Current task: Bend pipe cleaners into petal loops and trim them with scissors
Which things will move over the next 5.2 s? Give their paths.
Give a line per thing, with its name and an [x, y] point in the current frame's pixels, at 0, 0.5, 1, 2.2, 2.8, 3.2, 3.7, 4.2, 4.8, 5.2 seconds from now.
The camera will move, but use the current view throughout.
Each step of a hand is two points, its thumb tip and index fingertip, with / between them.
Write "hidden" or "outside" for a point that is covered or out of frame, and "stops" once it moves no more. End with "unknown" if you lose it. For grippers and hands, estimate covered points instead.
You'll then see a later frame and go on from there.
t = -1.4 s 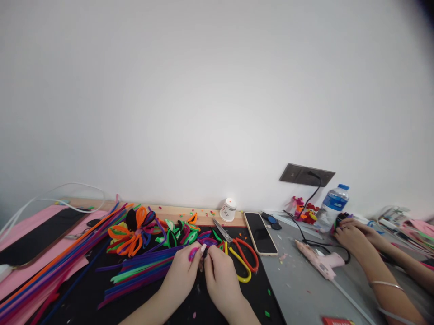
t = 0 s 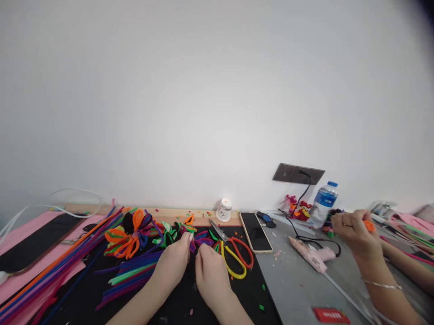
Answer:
purple and magenta pipe cleaner petal loop: [194, 246] [199, 242] [198, 245] [204, 242] stops
dark purple pipe cleaner strands: hidden hidden hidden hidden hidden hidden [194, 263] [191, 274] [189, 276] [191, 278]
left hand: [189, 239]/[191, 247] [189, 240]/[186, 250] [189, 240]/[187, 248] [166, 234]/[168, 239] [164, 249]/[169, 252] [168, 244]/[178, 238] [195, 263]/[199, 268] [196, 258]/[194, 273] [195, 261]/[199, 277] [197, 265]/[192, 279]
right hand: [227, 244]/[227, 231] [211, 247]/[207, 258] [207, 251]/[205, 261] [226, 237]/[225, 249] [219, 241]/[221, 255] [212, 245]/[211, 254] [204, 254]/[206, 259] [200, 254]/[202, 259] stops

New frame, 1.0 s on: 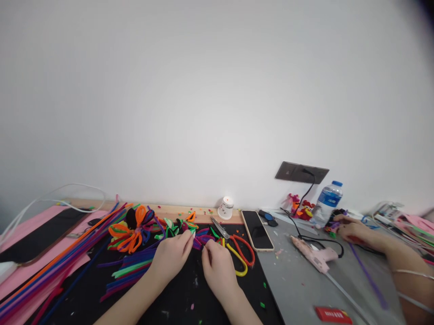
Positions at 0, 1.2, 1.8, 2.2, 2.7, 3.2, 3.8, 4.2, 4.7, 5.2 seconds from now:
dark purple pipe cleaner strands: hidden hidden hidden hidden [196, 259] [193, 270] [191, 271] [192, 274] [195, 275] [197, 276]
left hand: [191, 237]/[189, 245] [168, 230]/[170, 235] [166, 245]/[172, 247] [170, 240]/[180, 234] [196, 259]/[200, 264] [198, 255]/[195, 269] [197, 257]/[200, 273] [199, 262]/[194, 275] [202, 267]/[192, 278] [205, 274]/[201, 283]
right hand: [209, 248]/[206, 257] [228, 234]/[227, 246] [221, 238]/[223, 252] [214, 242]/[213, 251] [206, 250]/[207, 255] [202, 251]/[204, 256] [202, 252]/[204, 257] [202, 253]/[204, 257] [201, 254]/[203, 258] [202, 259]/[201, 259]

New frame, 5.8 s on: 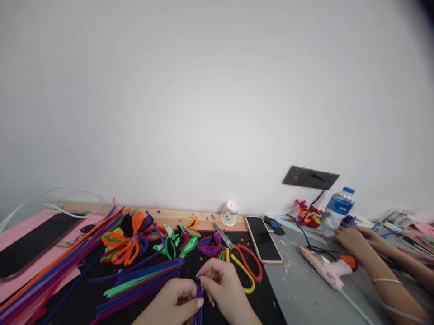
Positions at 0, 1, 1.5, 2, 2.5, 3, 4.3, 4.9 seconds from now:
dark purple pipe cleaner strands: [199, 298] [193, 303] [196, 301] [191, 312] [193, 295] [198, 282] [197, 274] [189, 264]
left hand: [209, 298]/[198, 310] [202, 284]/[196, 306] unknown
right hand: [202, 281]/[201, 281] [201, 280]/[200, 284] [201, 283]/[208, 300] [202, 285]/[203, 300] [201, 281]/[203, 296] [199, 269]/[201, 288] [199, 268]/[204, 278] [240, 257]/[237, 246]

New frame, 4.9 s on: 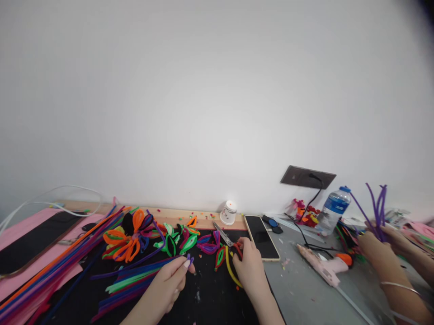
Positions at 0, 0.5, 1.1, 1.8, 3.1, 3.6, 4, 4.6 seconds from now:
dark purple pipe cleaner strands: [189, 261] [197, 279] [193, 263] [183, 254] [174, 256] stops
scissors with red and yellow handles: [232, 246] [232, 246] [232, 247] [230, 243] [205, 265] [205, 266] [204, 265] [211, 258]
left hand: [193, 257]/[193, 271] [201, 281]/[194, 301] [196, 262]/[196, 278] [188, 257]/[186, 272] [177, 256]/[176, 261] stops
right hand: [239, 254]/[236, 244] [201, 269]/[203, 290] [236, 250]/[234, 251] [229, 254]/[236, 259] [203, 283]/[215, 280] [204, 284]/[214, 280] [205, 281]/[215, 281] [208, 272]/[218, 276]

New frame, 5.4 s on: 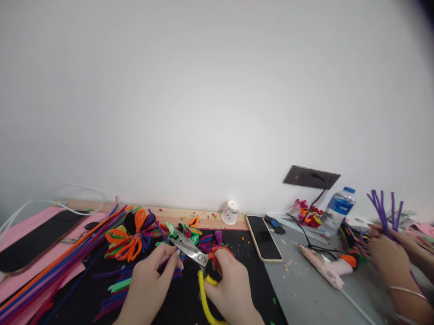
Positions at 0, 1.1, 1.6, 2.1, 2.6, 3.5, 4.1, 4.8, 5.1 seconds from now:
right hand: [209, 275]/[210, 265] [208, 278]/[210, 267] [201, 286]/[209, 267] [197, 291]/[207, 263] [198, 288]/[208, 259] [197, 289]/[208, 267] [203, 282]/[211, 272] [210, 277]/[212, 277] [211, 275]/[215, 279]

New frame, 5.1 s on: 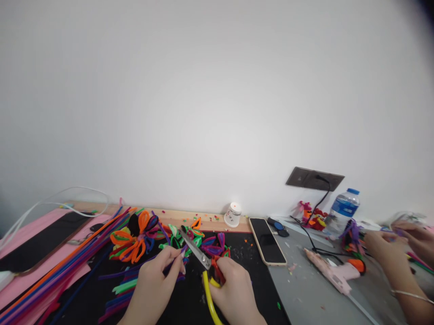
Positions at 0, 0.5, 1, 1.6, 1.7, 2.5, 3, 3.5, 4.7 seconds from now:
dark purple pipe cleaner strands: [176, 260] [171, 284] [182, 289] [195, 298] [194, 299] [200, 297] [201, 297] [202, 296] [190, 291]
scissors with red and yellow handles: [209, 265] [237, 247] [235, 245] [238, 249] stops
left hand: [182, 256]/[180, 269] [191, 250]/[195, 257] [202, 262]/[202, 271] [209, 284]/[205, 300] [209, 286]/[205, 302] [210, 295]/[208, 316] [209, 295]/[213, 315] [209, 299]/[209, 316] [193, 276]/[203, 283]
right hand: [214, 277]/[218, 282] [240, 256]/[240, 254] [233, 252]/[230, 247] [207, 274]/[211, 280] [206, 274]/[210, 280] [209, 264]/[213, 269] [207, 267]/[208, 281] [209, 266]/[212, 281] [190, 298]/[197, 296]

